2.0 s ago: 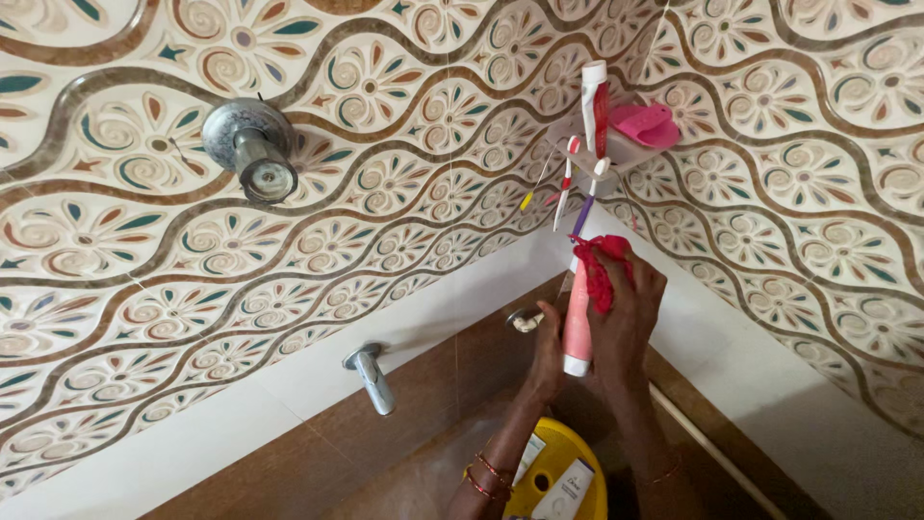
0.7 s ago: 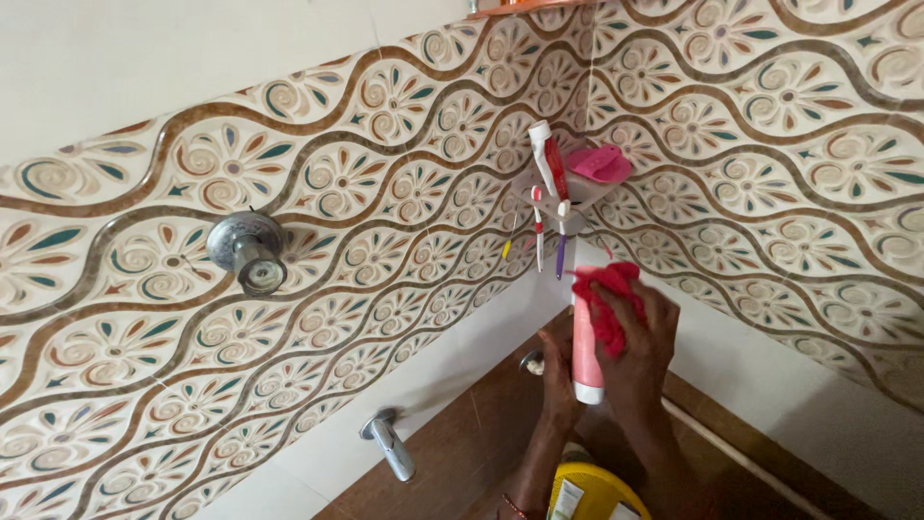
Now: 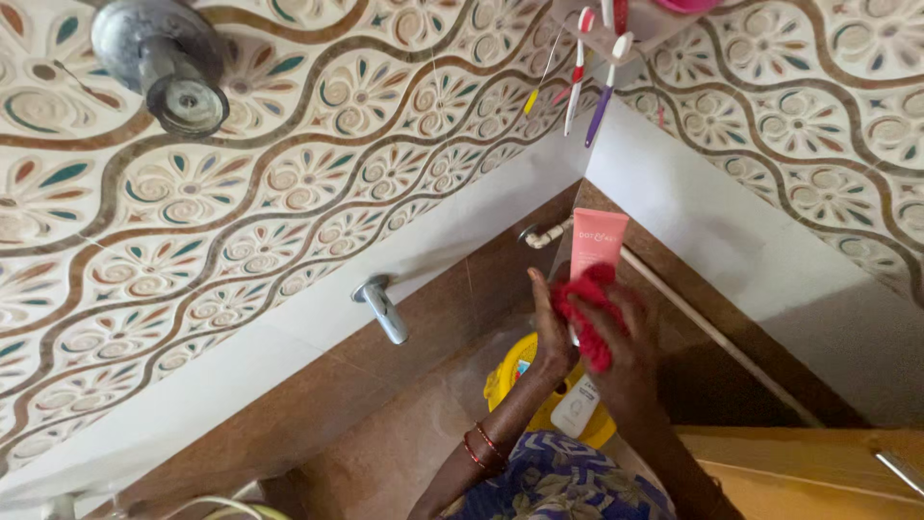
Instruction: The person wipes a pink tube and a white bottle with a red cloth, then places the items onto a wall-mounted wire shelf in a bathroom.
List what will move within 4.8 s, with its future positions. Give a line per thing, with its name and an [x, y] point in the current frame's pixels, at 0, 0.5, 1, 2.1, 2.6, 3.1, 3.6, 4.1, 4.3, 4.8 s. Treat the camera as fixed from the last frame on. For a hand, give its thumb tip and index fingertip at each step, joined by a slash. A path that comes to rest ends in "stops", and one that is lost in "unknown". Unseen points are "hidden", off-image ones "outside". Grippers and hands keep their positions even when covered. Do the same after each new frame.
pink tube with white cap: [593, 270] [588, 294] [594, 309] [608, 276] [621, 276] [587, 268] [585, 280] [596, 275] [605, 312] [585, 282]
red cloth: [588, 311] [581, 332] [633, 278] [645, 249] [657, 251] [573, 286] [605, 273] [582, 299] [604, 274] [579, 271]
left hand: [529, 271]/[594, 270] [532, 296]/[589, 294] [576, 300]/[590, 307] [623, 300]/[589, 259] [635, 311]/[604, 263] [591, 288]/[600, 291] [572, 278]/[586, 286] [569, 280]/[611, 281] [583, 286]/[610, 279] [547, 276]/[591, 262]
right hand: [580, 321]/[582, 294] [567, 344]/[569, 317] [617, 267]/[621, 248] [635, 238]/[636, 235] [646, 251]/[655, 240] [564, 293]/[565, 270] [594, 282]/[616, 251] [577, 321]/[578, 290] [589, 292]/[607, 257] [581, 273]/[581, 242]

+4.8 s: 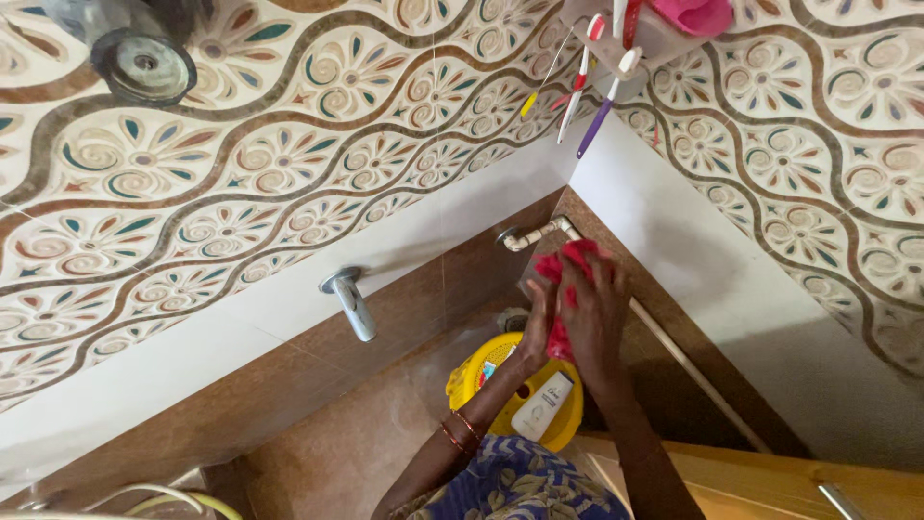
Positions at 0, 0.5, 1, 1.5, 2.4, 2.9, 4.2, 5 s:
pink tube with white cap: [564, 295] [546, 259] [558, 242] [565, 275] [572, 290] [566, 294] [570, 246] [594, 280]
red cloth: [563, 286] [551, 304] [590, 332] [570, 257] [580, 233] [577, 237] [587, 324] [621, 298]
left hand: [527, 286]/[571, 274] [517, 250]/[549, 249] [566, 218]/[578, 225] [544, 242]/[577, 249] [534, 250]/[586, 239] [538, 252]/[580, 241] [578, 229]/[562, 215] [554, 262]/[611, 261]
right hand: [564, 288]/[567, 258] [528, 318]/[548, 282] [585, 293]/[577, 277] [560, 279]/[570, 250] [574, 241]/[572, 215] [569, 240]/[574, 217] [580, 337]/[601, 307] [602, 296]/[612, 272]

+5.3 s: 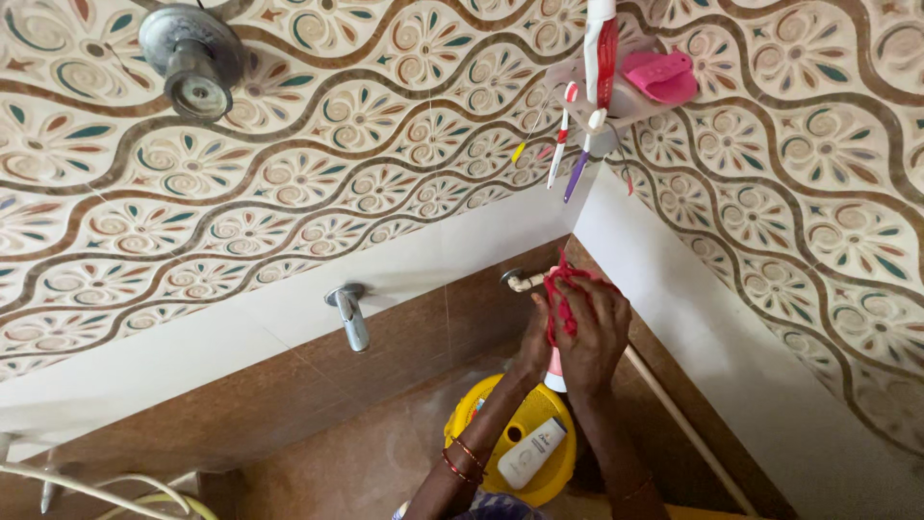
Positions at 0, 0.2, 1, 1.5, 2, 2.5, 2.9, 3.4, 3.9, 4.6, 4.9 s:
pink tube with white cap: [559, 339] [560, 338] [519, 269] [521, 268] [532, 263] [551, 225] [550, 208] [753, 85] outside outside outside
red cloth: [564, 299] [569, 295] [499, 309] [480, 294] [500, 282] [531, 266] [550, 297] [737, 254] outside outside outside
left hand: [533, 295]/[573, 282] [536, 293]/[577, 286] [503, 239]/[546, 258] [505, 245]/[530, 272] [503, 232]/[539, 250] [522, 197]/[564, 208] [537, 183]/[571, 174] outside outside outside outside
right hand: [560, 298]/[571, 275] [564, 296]/[567, 276] [497, 318]/[491, 294] [472, 294]/[473, 280] [498, 283]/[504, 263] [535, 243]/[543, 229] [573, 266]/[576, 268] [701, 194]/[704, 144] outside outside outside

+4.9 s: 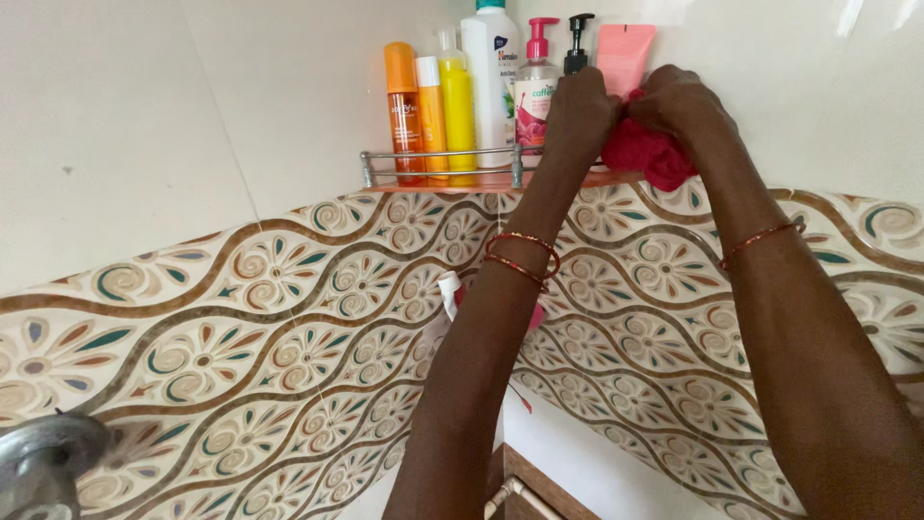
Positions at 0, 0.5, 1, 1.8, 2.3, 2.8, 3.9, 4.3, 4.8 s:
pink tube with white cap: [621, 79] [613, 83] [613, 79] [611, 85] [610, 84] [617, 85] [603, 99] [605, 91] [614, 96]
red cloth: [648, 147] [633, 151] [623, 150] [619, 156] [624, 156] [626, 151] [649, 170] [647, 178] [648, 185]
left hand: [621, 98]/[600, 96] [617, 110]/[594, 101] [605, 108]/[591, 101] [594, 107]/[590, 101] [611, 118]/[593, 106] [613, 116]/[595, 101] [594, 117]/[580, 111] [589, 100]/[583, 99] [587, 109]/[583, 108]
right hand: [633, 105]/[652, 105] [618, 112]/[649, 98] [623, 110]/[648, 99] [618, 123]/[645, 114] [623, 116]/[646, 110] [617, 121]/[645, 110] [615, 123]/[641, 116] [614, 128]/[639, 127] [615, 133]/[634, 125]

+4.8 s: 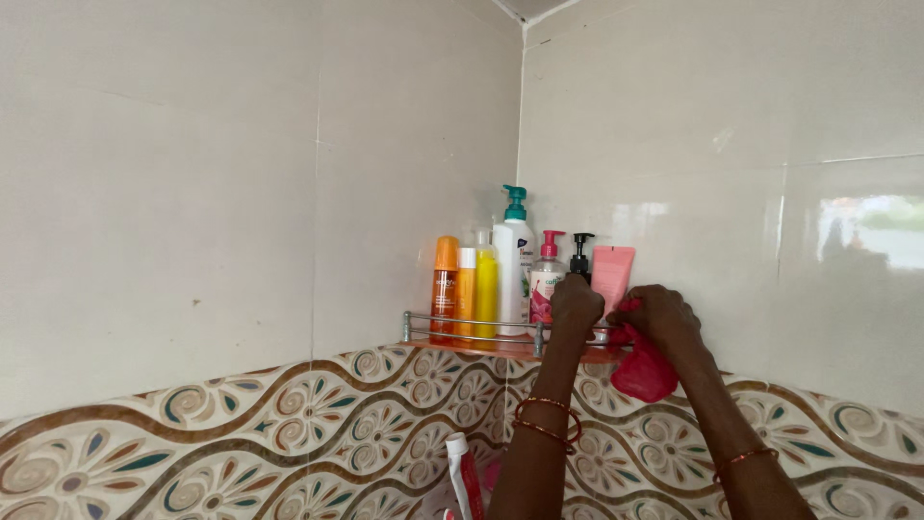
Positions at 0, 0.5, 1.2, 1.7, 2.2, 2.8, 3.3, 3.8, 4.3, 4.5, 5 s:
pink tube with white cap: [611, 289] [609, 289] [595, 282] [605, 300] [596, 289] [598, 295] [605, 294] [606, 288] [610, 265] [609, 287] [600, 290]
red cloth: [642, 364] [633, 363] [641, 285] [530, 336] [521, 315] [521, 315] [521, 315] [521, 315] [567, 319] [570, 312] [587, 338]
left hand: [588, 295]/[584, 292] [595, 289]/[590, 286] [629, 274]/[615, 264] [578, 303]/[573, 306] [595, 313]/[573, 306] [593, 317]/[580, 313] [587, 310]/[583, 306] [590, 289]/[585, 289] [550, 296]/[543, 300] [562, 295]/[556, 297] [592, 312]/[583, 313]
right hand: [612, 317]/[627, 312] [629, 301]/[636, 304] [682, 233]/[658, 246] [607, 291]/[625, 305] [588, 314]/[606, 315] [596, 322]/[623, 327] [597, 325]/[628, 311] [609, 306]/[625, 303] [585, 283]/[587, 289] [603, 301]/[630, 297] [607, 316]/[632, 311]

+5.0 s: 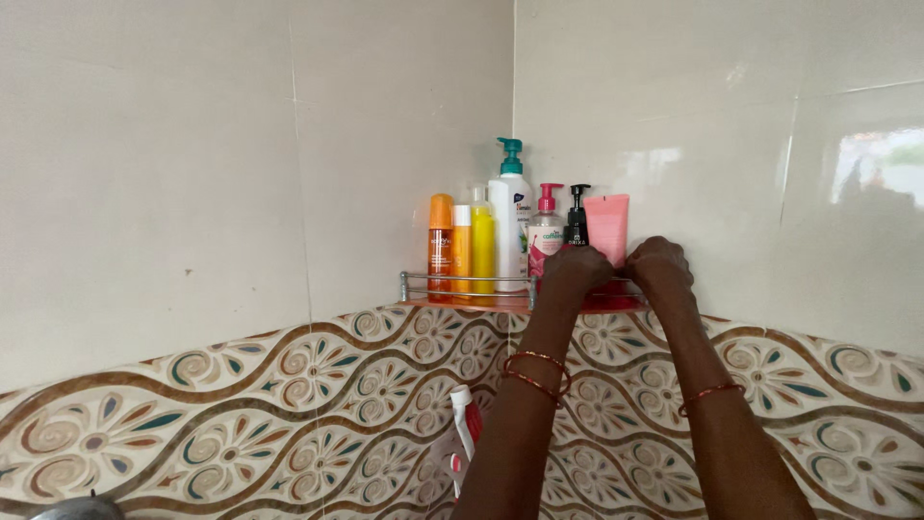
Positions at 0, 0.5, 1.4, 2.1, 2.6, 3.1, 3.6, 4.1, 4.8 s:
red cloth: [595, 293] [556, 249] outside outside outside outside outside outside outside
left hand: [599, 266]/[590, 268] [590, 242]/[582, 238] outside outside outside outside outside outside outside
right hand: [615, 269]/[643, 263] [614, 261]/[631, 260] outside outside outside outside outside outside outside

